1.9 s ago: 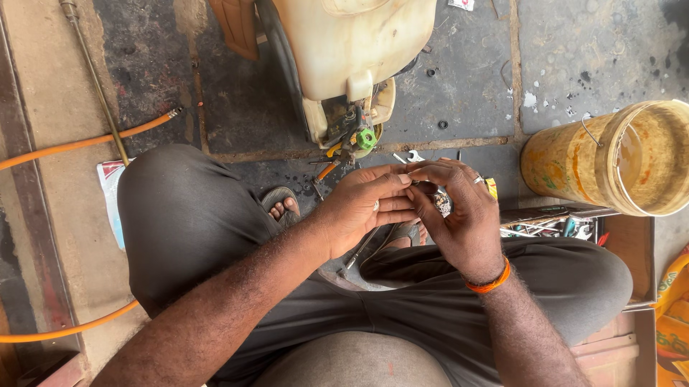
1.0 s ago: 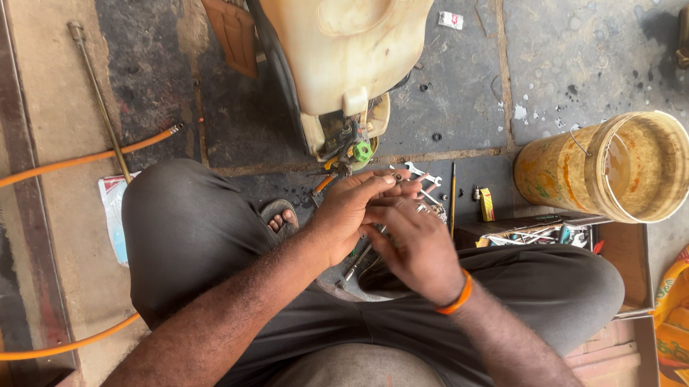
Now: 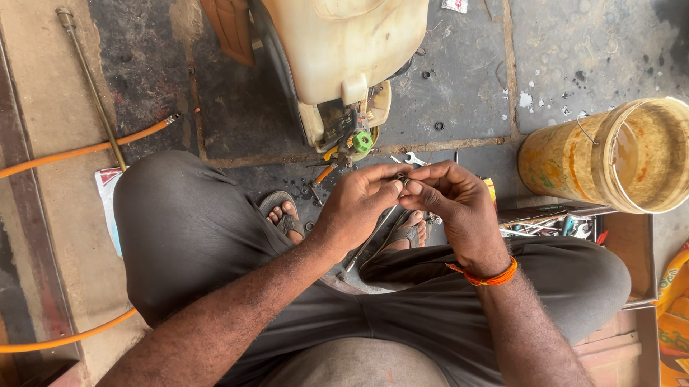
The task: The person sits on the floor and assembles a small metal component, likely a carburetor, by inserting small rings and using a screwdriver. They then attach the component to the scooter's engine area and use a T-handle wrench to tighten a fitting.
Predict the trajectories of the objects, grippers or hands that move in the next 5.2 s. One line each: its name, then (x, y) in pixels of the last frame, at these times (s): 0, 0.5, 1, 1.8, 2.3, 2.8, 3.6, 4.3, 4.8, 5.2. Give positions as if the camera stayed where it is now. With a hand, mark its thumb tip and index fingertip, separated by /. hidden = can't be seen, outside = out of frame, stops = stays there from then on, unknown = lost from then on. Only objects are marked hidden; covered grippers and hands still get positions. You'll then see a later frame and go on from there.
small round metal valve piece: (404, 181) (381, 187) (374, 180) (435, 285) (420, 295) (402, 310) (337, 341) (344, 254) (386, 248) (405, 265)
black rubber seal: hidden hidden hidden hidden hidden hidden hidden (459, 364) (470, 347) (461, 327)
left hand: (388, 180)/(399, 167) (369, 181)/(386, 167) (371, 189)/(388, 196) (430, 283)/(437, 282) (415, 290)/(425, 290) (399, 306)/(409, 306) (326, 335)/(334, 322) (339, 259)/(340, 260) (385, 251)/(387, 249) (418, 259)/(418, 252)
right hand: (407, 179)/(405, 170) (388, 196)/(389, 189) (378, 217)/(380, 207) (446, 301)/(447, 296) (428, 312)/(428, 308) (404, 321)/(406, 317) (490, 382)/(496, 364) (470, 361)/(471, 364) (467, 345)/(474, 349) (554, 331)/(549, 326)

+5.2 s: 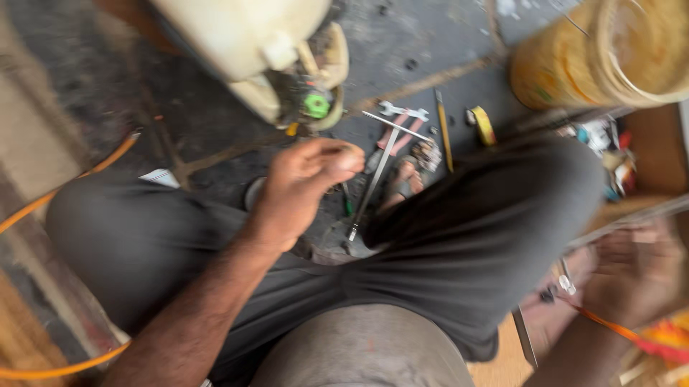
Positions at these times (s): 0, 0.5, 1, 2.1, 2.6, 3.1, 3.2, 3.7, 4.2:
small round metal valve piece: (330, 184) (385, 214) (358, 226) (345, 244) (357, 226) (352, 240) (355, 244) (355, 263) (353, 255)
black rubber seal: (486, 274) (390, 194) (347, 225) (334, 244) (347, 228) (345, 244) (349, 248) (349, 270) (347, 263)
left hand: (347, 164)/(353, 156) (366, 218)/(386, 208) (349, 228)/(369, 221) (338, 259)/(333, 236) (349, 246)/(343, 221) (342, 247)/(352, 238) (340, 245)/(359, 243) (338, 248)/(369, 254) (332, 243)/(370, 252)
right hand: (651, 247)/(639, 242) (393, 199)/(377, 173) (362, 234)/(351, 208) (361, 250)/(361, 239) (367, 231)/(379, 224) (352, 259)/(360, 226) (356, 262)/(354, 233) (345, 280)/(357, 255) (343, 267)/(355, 250)

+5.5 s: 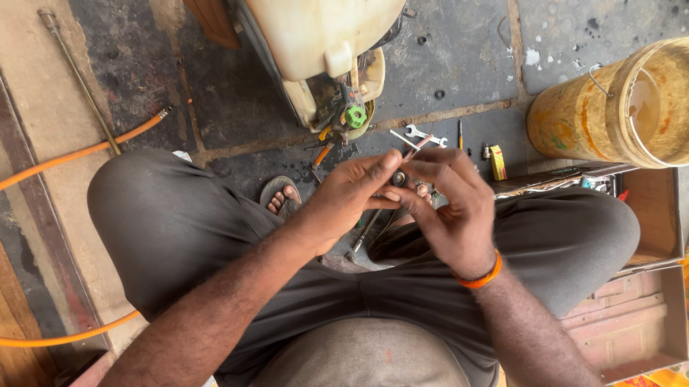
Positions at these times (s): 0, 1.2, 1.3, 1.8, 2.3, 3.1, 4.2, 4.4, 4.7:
left hand: (381, 151)/(404, 172) (321, 90)/(323, 96) (320, 89)/(322, 95) (310, 56)/(318, 68) (362, 59)/(369, 56) (428, 122)/(420, 116) (472, 183)/(451, 168) (469, 190)/(451, 170) (474, 195)/(455, 177)
right hand: (394, 191)/(403, 162) (344, 209)/(354, 200) (346, 197)/(357, 188) (357, 202)/(359, 196) (375, 225)/(371, 218) (390, 228)/(386, 226) (388, 245)/(387, 240) stops

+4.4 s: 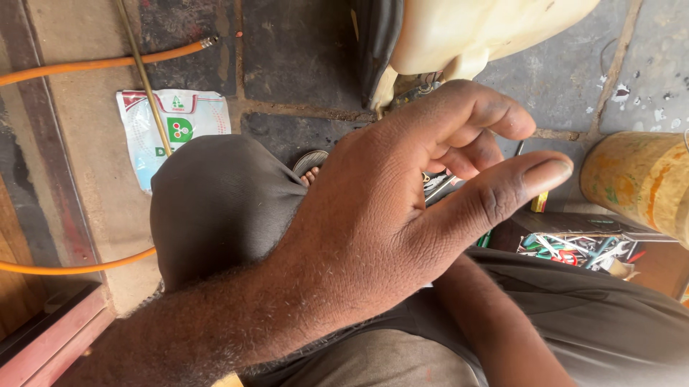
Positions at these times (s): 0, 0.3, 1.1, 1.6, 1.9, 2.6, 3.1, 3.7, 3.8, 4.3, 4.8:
brass flanged housing: (325, 78) (325, 78) (325, 78) (325, 78) (325, 78) (353, 131) (373, 170) (422, 184) (434, 201) (451, 187) (499, 181)
left hand: (549, 198)/(504, 153) (549, 207)/(504, 166) (399, 209)/(406, 168) (371, 195)/(378, 154) (400, 165)/(395, 123) (429, 98)/(414, 79) (440, 85)/(425, 65) (397, 76)/(413, 104) (381, 91)/(403, 117) (365, 103)/(402, 119) (386, 104)/(411, 142)
right hand: (369, 212)/(370, 207) (367, 212)/(368, 207) (361, 211)/(364, 206) (356, 209)/(360, 204) (345, 189)/(349, 182) (400, 138)/(399, 164) (383, 146)/(385, 150) (386, 171)/(414, 144) (426, 177)/(439, 137) (403, 181)/(395, 155) (405, 165)/(442, 115)

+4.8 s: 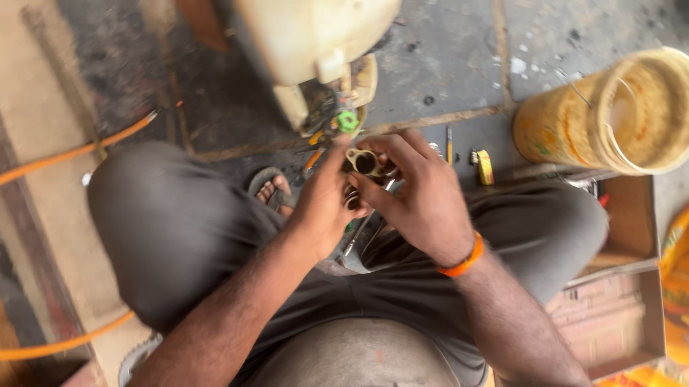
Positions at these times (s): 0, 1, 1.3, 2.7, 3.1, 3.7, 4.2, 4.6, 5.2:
brass flanged housing: (364, 162) hidden hidden hidden hidden hidden (370, 98) (312, 77) (287, 65)
brass sleeve ring: (353, 201) hidden hidden hidden hidden hidden (344, 168) (329, 168) (328, 175)
bunch of black rubber rings: hidden hidden (501, 338) (509, 341) (506, 346) (526, 355) (491, 293) (411, 150) (401, 155)
left hand: (336, 145)/(364, 167) (175, 126)/(186, 144) (149, 134)/(157, 150) (185, 134)/(176, 140) unknown
right hand: (355, 183)/(369, 140) (534, 330)/(538, 327) (525, 334)/(537, 331) (504, 333)/(514, 341) (515, 347)/(516, 341) (541, 353)/(537, 348) (676, 231)/(678, 228) (427, 147)/(407, 131) (419, 144)/(402, 131)

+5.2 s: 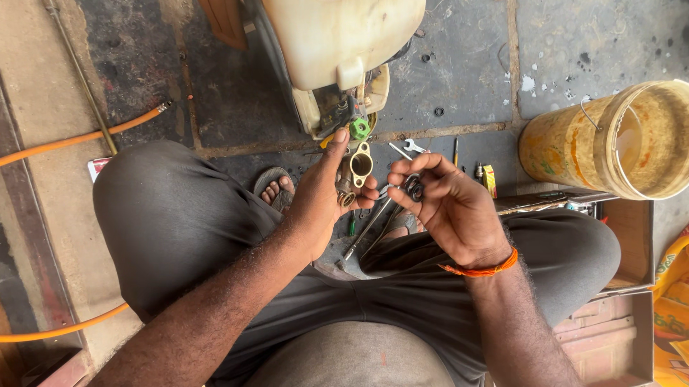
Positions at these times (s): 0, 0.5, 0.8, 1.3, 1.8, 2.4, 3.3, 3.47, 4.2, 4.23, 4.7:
brass flanged housing: (361, 164) (353, 169) (351, 170) (351, 170) (361, 178) (356, 182) (332, 156) (331, 154) (334, 148) (334, 148) (344, 149)
brass sleeve ring: (347, 199) (338, 203) (334, 203) hidden hidden hidden (333, 190) (332, 188) (351, 164) (351, 164) hidden
bunch of black rubber rings: (413, 188) (422, 200) (418, 206) (410, 203) hidden hidden hidden hidden hidden hidden hidden
thin metal washer ring: (412, 183) (410, 191) (402, 188) (391, 174) (379, 173) hidden hidden hidden hidden hidden hidden
left hand: (337, 136)/(364, 167) (331, 139)/(357, 171) (329, 139)/(354, 170) (330, 137)/(352, 169) (344, 143)/(359, 182) (339, 144)/(358, 188) (310, 126)/(350, 145) (307, 119)/(347, 136) (310, 111)/(351, 126) (310, 110)/(351, 125) (319, 108)/(363, 128)
right hand: (429, 179)/(416, 167) (423, 187)/(408, 154) (407, 188)/(395, 158) (397, 172)/(391, 167) (384, 176)/(387, 162) (359, 197)/(368, 178) (375, 188)/(382, 175) (342, 208)/(352, 182) (348, 195)/(357, 178) (344, 199)/(352, 178) (339, 191)/(353, 176)

